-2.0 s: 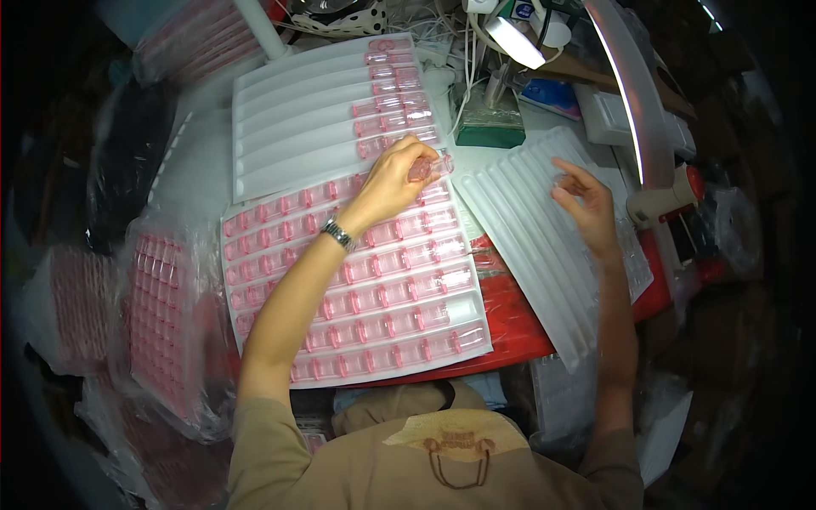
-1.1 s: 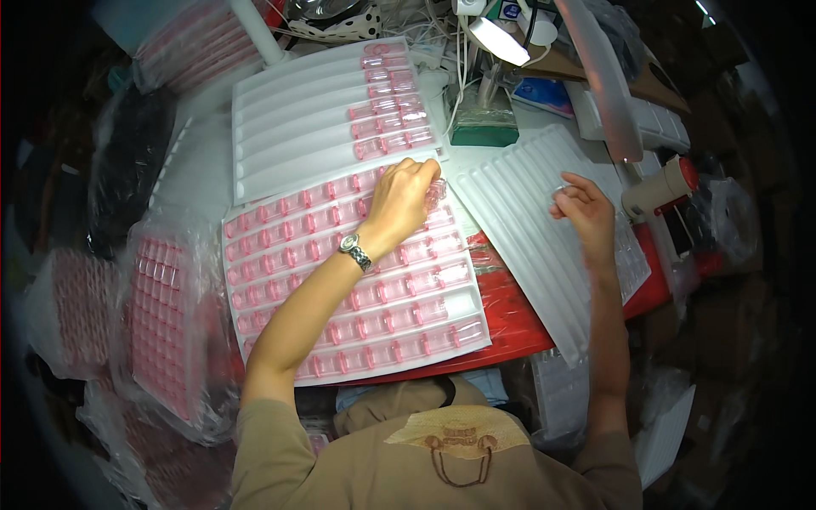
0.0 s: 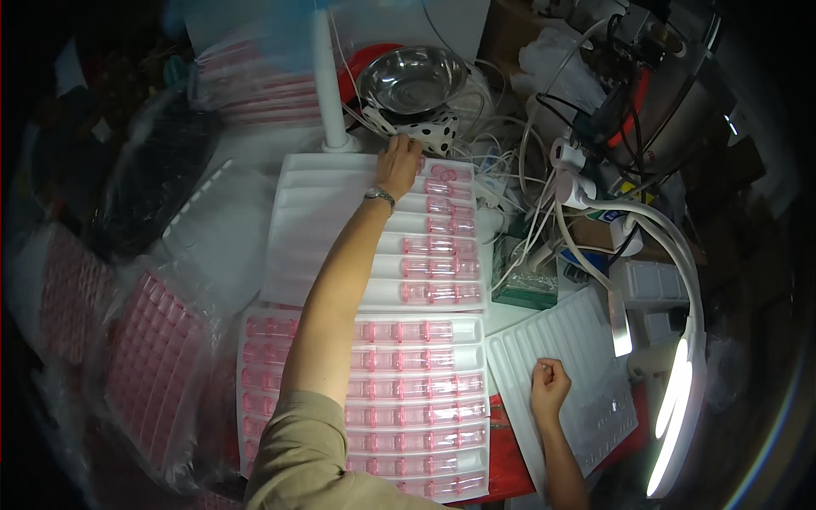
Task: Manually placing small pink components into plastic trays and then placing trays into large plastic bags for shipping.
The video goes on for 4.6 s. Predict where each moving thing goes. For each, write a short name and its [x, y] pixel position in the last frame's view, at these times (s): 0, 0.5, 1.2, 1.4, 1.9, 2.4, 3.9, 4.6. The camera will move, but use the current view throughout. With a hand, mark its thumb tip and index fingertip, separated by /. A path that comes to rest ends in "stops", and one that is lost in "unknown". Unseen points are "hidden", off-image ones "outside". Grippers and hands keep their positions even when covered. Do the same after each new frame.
bunch of small pink components: [416, 162] [409, 170] [428, 144] [410, 165] [412, 169] [414, 168] [423, 170] [431, 174]
left hand: [416, 163]/[414, 150] [423, 213]/[399, 166] [433, 142]/[430, 146] [388, 144]/[385, 140] [407, 159]/[392, 159] [383, 155]/[375, 153] [422, 155]/[396, 152] [470, 408]/[474, 391]
right hand: [539, 365]/[539, 364] [540, 363]/[540, 360] [539, 365]/[539, 363] [541, 365]/[541, 363] [541, 366]/[540, 364] [541, 366]/[540, 363] [537, 361]/[536, 359] [607, 397]/[615, 385]

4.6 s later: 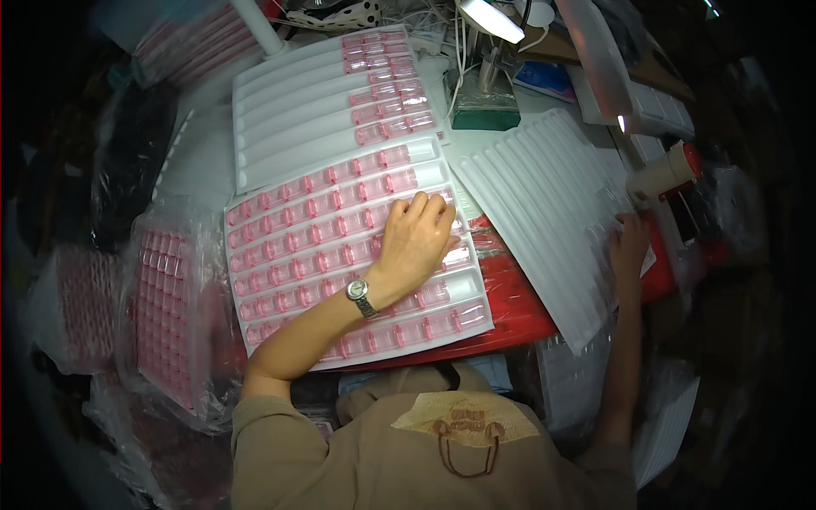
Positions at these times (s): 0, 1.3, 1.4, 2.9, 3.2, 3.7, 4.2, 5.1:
bunch of small pink components: [442, 204] [451, 200] [443, 195] [352, 139] [353, 137] [346, 142] stops
bunch of small pink components: hidden hidden hidden hidden hidden [462, 264] [449, 309] [431, 300]
left hand: [453, 237]/[452, 217] [443, 200]/[443, 185] [432, 202]/[438, 191] [356, 146]/[332, 134] [357, 134]/[332, 129] [465, 270]/[462, 243] [458, 298]/[452, 275] [454, 299]/[455, 272]
right hand: [616, 232]/[621, 219] [564, 166]/[568, 150] [561, 163]/[564, 144] [555, 228]/[548, 229] [541, 212]/[547, 192] [555, 203]/[551, 195] [578, 192]/[582, 184] [517, 249]/[526, 224]

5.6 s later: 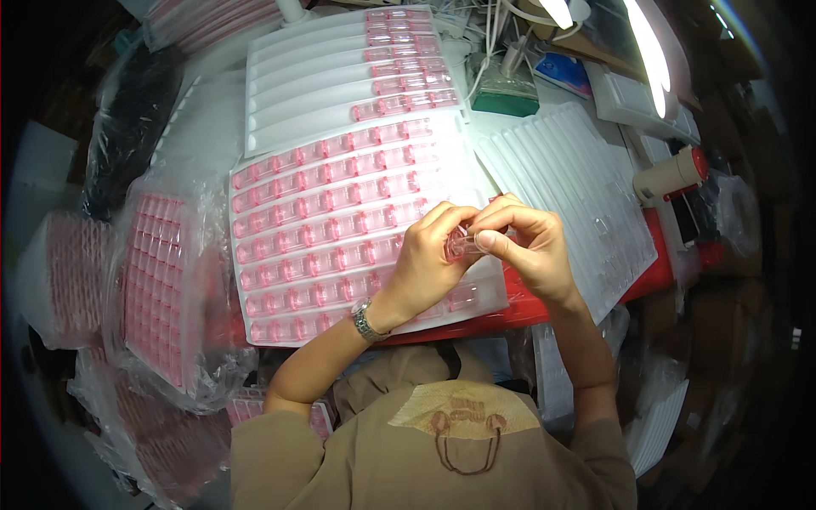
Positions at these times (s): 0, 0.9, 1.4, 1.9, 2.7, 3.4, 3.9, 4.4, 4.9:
bunch of small pink components: [462, 242] [370, 78] [366, 81] [363, 74] stops
small translucent pink component: [416, 127] [416, 127] [416, 127] [460, 175] [436, 126] stops
small translucent pink component: [420, 153] [420, 153] [420, 153] [423, 154] [427, 155] [434, 144] [445, 148] stops
small translucent pink component: [389, 158] [389, 158] [389, 158] [389, 158] [389, 158] [389, 158] [389, 158] [419, 159] [404, 151]
left hand: [484, 250]/[477, 226] [389, 80]/[367, 55] [396, 100]/[376, 79] [462, 184]/[462, 157] [428, 167]/[426, 147] [444, 158]/[442, 143] [400, 172]/[399, 149] [419, 174]/[416, 150] [411, 163]/[408, 143]
right hand: [486, 238]/[479, 233] [639, 252]/[634, 249] [601, 237]/[604, 225] [494, 157]/[489, 147] [585, 166]/[592, 158] [598, 175]/[608, 146] [611, 196]/[614, 183] [438, 119]/[435, 122] [488, 98]/[481, 97]

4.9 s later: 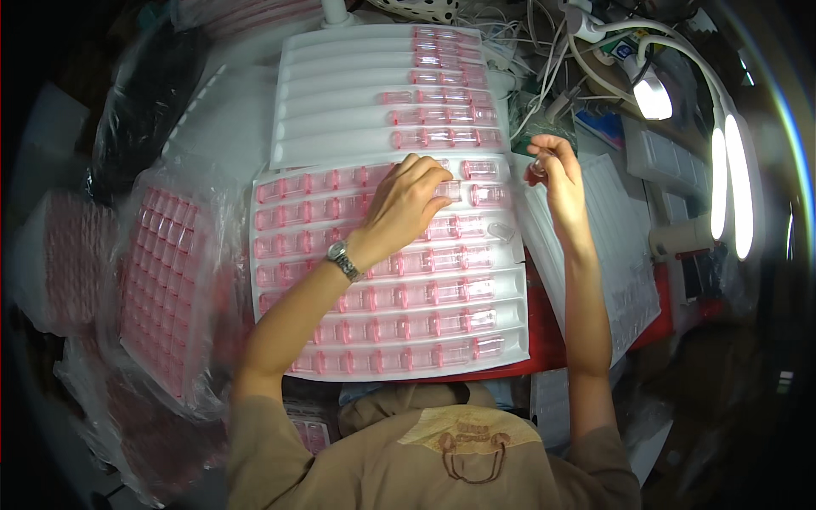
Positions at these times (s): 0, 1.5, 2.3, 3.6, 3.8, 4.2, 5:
small translucent pink component: hidden [445, 224] [428, 199] stops
small translucent pink component: [407, 174] [407, 174] [405, 170] [431, 196] [430, 169] stops
small translucent pink component: [369, 177] [369, 177] hidden hidden hidden [375, 173] [396, 189]
left hand: [452, 205]/[452, 184] [433, 235]/[440, 210] [401, 170]/[399, 153] [431, 214]/[430, 195] [419, 176]/[421, 154] [365, 185]/[367, 167] [387, 205]/[393, 194]
right hand: [537, 149]/[528, 145] [473, 210]/[470, 209] [638, 260]/[643, 251] [616, 232]/[625, 207] [637, 254]/[640, 236] [527, 182]/[515, 169] [592, 235]/[609, 206]

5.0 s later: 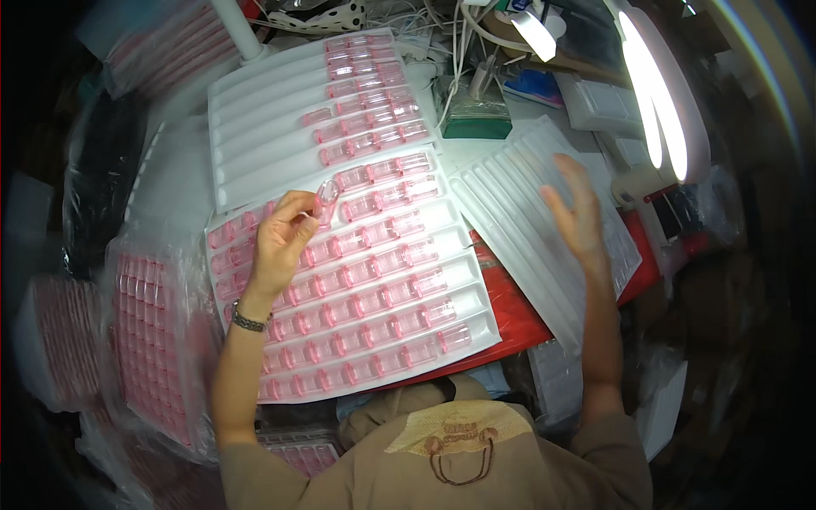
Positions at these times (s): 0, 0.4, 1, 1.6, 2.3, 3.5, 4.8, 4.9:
small translucent pink component: [325, 204] [328, 186] stops
small translucent pink component: [321, 219] [321, 219] [354, 241] [340, 212] stops
small translucent pink component: hidden hidden hidden [308, 220] [358, 275] [310, 223] stops
left hand: [323, 220]/[328, 208] [325, 202]/[321, 181] [356, 266]/[353, 239] [323, 228]/[318, 206] [359, 289]/[357, 258] [294, 208]/[289, 195] [292, 218]/[286, 199] [312, 222]/[303, 202]
right hand: [548, 202]/[560, 168] [603, 216]/[605, 202] [354, 222]/[361, 208] [595, 244]/[600, 234] [387, 269]/[384, 259] [568, 170]/[555, 167] [335, 171]/[333, 153] [317, 178]/[317, 160]

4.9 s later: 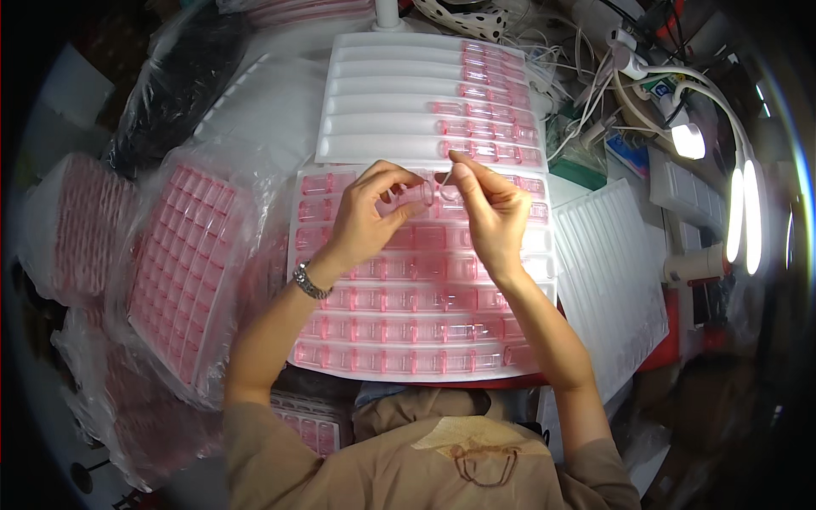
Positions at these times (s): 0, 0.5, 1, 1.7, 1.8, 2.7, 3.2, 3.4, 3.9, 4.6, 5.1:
small translucent pink component: [411, 195] [413, 179] stops
small translucent pink component: hidden hidden [411, 218] [374, 202] [375, 204] [362, 211] [382, 208] stops
small translucent pink component: hidden hidden hidden hidden hidden hidden [308, 215] [358, 212] stops
small translucent pink component: hidden hidden hidden hidden hidden hidden hidden [335, 209] [350, 205] [370, 240] [311, 184]
left hand: [420, 207]/[418, 185] [391, 188]/[391, 167] [409, 233]/[405, 212] [375, 212]/[378, 193] [376, 213]/[379, 194] [360, 220]/[361, 196] [341, 214]/[340, 194] [349, 222]/[349, 200] [348, 215]/[349, 196] [360, 249]/[353, 222] [318, 186]/[318, 161]
right hand: [455, 168]/[453, 151] [504, 190]/[489, 174] [427, 209]/[433, 185] [637, 308]/[648, 314] [636, 306]/[647, 311] [371, 199]/[397, 211] [434, 175]/[438, 181] [384, 183]/[388, 175] [515, 123]/[486, 133] [373, 259]/[400, 189] [655, 277]/[662, 267]

